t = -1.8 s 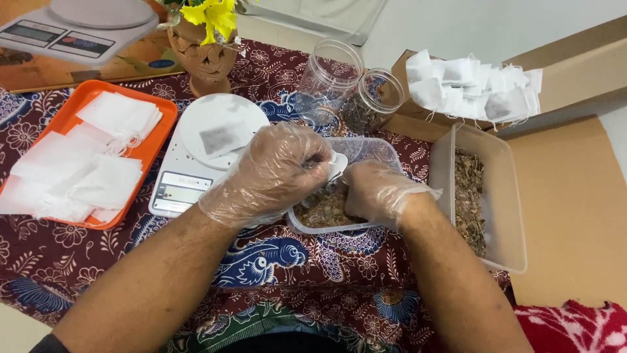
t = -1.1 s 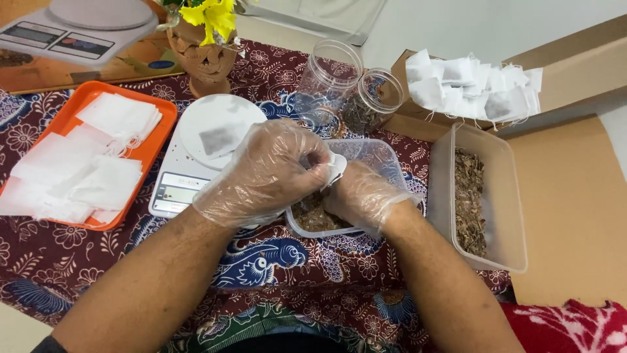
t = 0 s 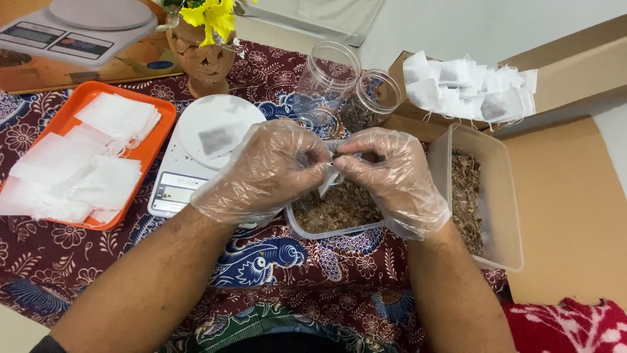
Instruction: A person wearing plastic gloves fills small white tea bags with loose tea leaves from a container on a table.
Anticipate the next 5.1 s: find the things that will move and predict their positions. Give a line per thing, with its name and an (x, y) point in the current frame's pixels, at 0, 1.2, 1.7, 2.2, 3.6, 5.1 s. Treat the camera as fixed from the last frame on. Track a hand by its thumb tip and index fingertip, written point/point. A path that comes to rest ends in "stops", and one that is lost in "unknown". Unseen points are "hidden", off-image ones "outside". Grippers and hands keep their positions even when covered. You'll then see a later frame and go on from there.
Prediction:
left hand: (330, 156)/(324, 170) (323, 149)/(310, 169) (329, 150)/(311, 168) (326, 149)/(313, 169) (318, 154)/(315, 169) (317, 149)/(310, 164)
right hand: (332, 157)/(338, 146) (304, 198)/(310, 182) (341, 184)/(337, 179) (331, 159)/(335, 148) (317, 211)/(330, 207) (320, 176)/(314, 168)

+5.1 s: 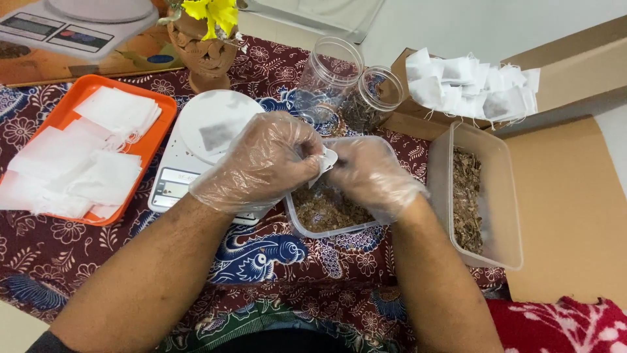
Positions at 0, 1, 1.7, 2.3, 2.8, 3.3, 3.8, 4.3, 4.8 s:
left hand: (321, 145)/(313, 161) (322, 148)/(317, 161) (319, 148)/(315, 161) (326, 147)/(319, 162) (326, 144)/(321, 163) (321, 144)/(320, 159) (325, 144)/(324, 160) (328, 143)/(323, 155) (324, 132)/(338, 130)
right hand: (323, 173)/(316, 164) (324, 197)/(325, 196) (329, 159)/(326, 150) (340, 156)/(337, 148) (341, 174)/(336, 169) (324, 200)/(335, 204) (335, 152)/(337, 152) (326, 171)/(328, 160) (344, 157)/(339, 157)

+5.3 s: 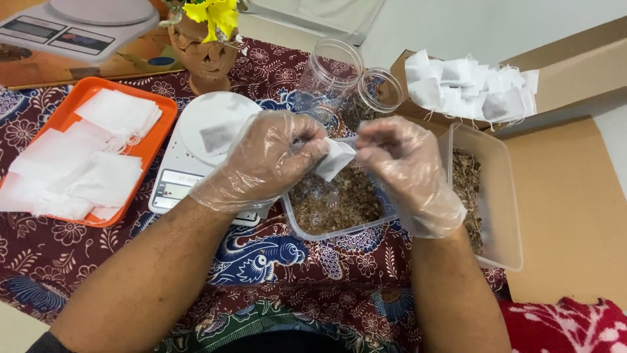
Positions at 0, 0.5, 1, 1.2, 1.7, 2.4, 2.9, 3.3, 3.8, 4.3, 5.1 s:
white tea bag: (334, 159) (333, 161) (334, 164) (334, 159) (329, 155) (238, 130) (236, 144) (237, 143) (239, 145) (232, 125) (248, 141)
white tea bag with dark filling: (220, 136) (220, 136) (220, 136) (220, 136) (220, 136) (220, 136) (220, 136) (220, 136) (220, 136) (220, 136) (257, 146)
left hand: (324, 132)/(328, 148) (322, 138)/(329, 148) (332, 144)/(339, 153) (332, 141)/(336, 153) (322, 130)/(323, 148) (228, 91)/(228, 112) (236, 148)/(236, 143) (235, 145)/(237, 143) (235, 143)/(235, 139) (247, 143)/(239, 107) (244, 151)/(248, 133)
right hand: (347, 153)/(353, 134) (336, 154)/(334, 155) (339, 150)/(330, 153) (318, 152)/(319, 152) (337, 153)/(334, 154) (310, 246)/(315, 226) (310, 244)/(315, 225) (313, 234)/(335, 199) (323, 229)/(339, 213) (335, 229)/(354, 210) (332, 234)/(355, 207)

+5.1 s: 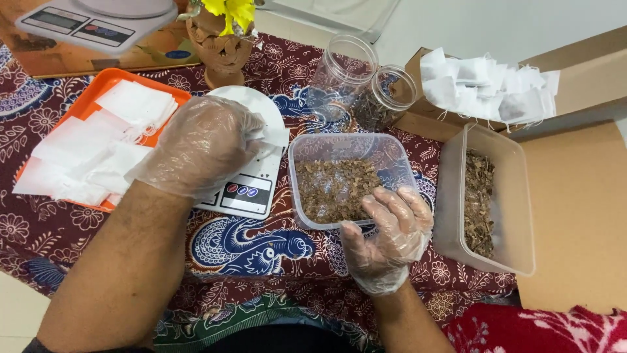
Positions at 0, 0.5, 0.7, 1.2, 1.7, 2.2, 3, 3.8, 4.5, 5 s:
white tea bag: (259, 135) (274, 105) (298, 104) (312, 133) (347, 132) (349, 138) (351, 130) (532, 84) (523, 85) (518, 85)
white tea bag with dark filling: (268, 140) (281, 105) (310, 100) (370, 115) (356, 133) (355, 136) (358, 129) (538, 85) (528, 87) (524, 85)
left hand: (255, 145)/(259, 127) (268, 115)/(272, 115) (302, 111)/(296, 133) (325, 115)/(332, 121) (349, 99)/(359, 119) (369, 104)/(360, 142) (359, 149)/(373, 98) (288, 76)/(276, 52) stops
right hand: (340, 230)/(363, 203) (352, 216)/(375, 200) (364, 162)/(381, 139) (386, 103)/(383, 102) (360, 132)/(368, 123) (355, 127)/(365, 126) (358, 131)/(365, 112) (550, 93)/(547, 89) (541, 108)/(531, 103) (505, 99)/(510, 104)

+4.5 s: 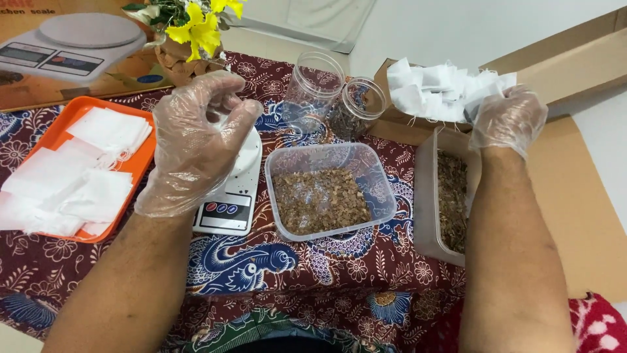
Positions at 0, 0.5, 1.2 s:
left hand: (254, 101)/(242, 79) (253, 102)/(243, 80) (243, 94)/(236, 75)
right hand: (501, 110)/(492, 106) (469, 103)/(473, 108) (504, 94)/(518, 94)

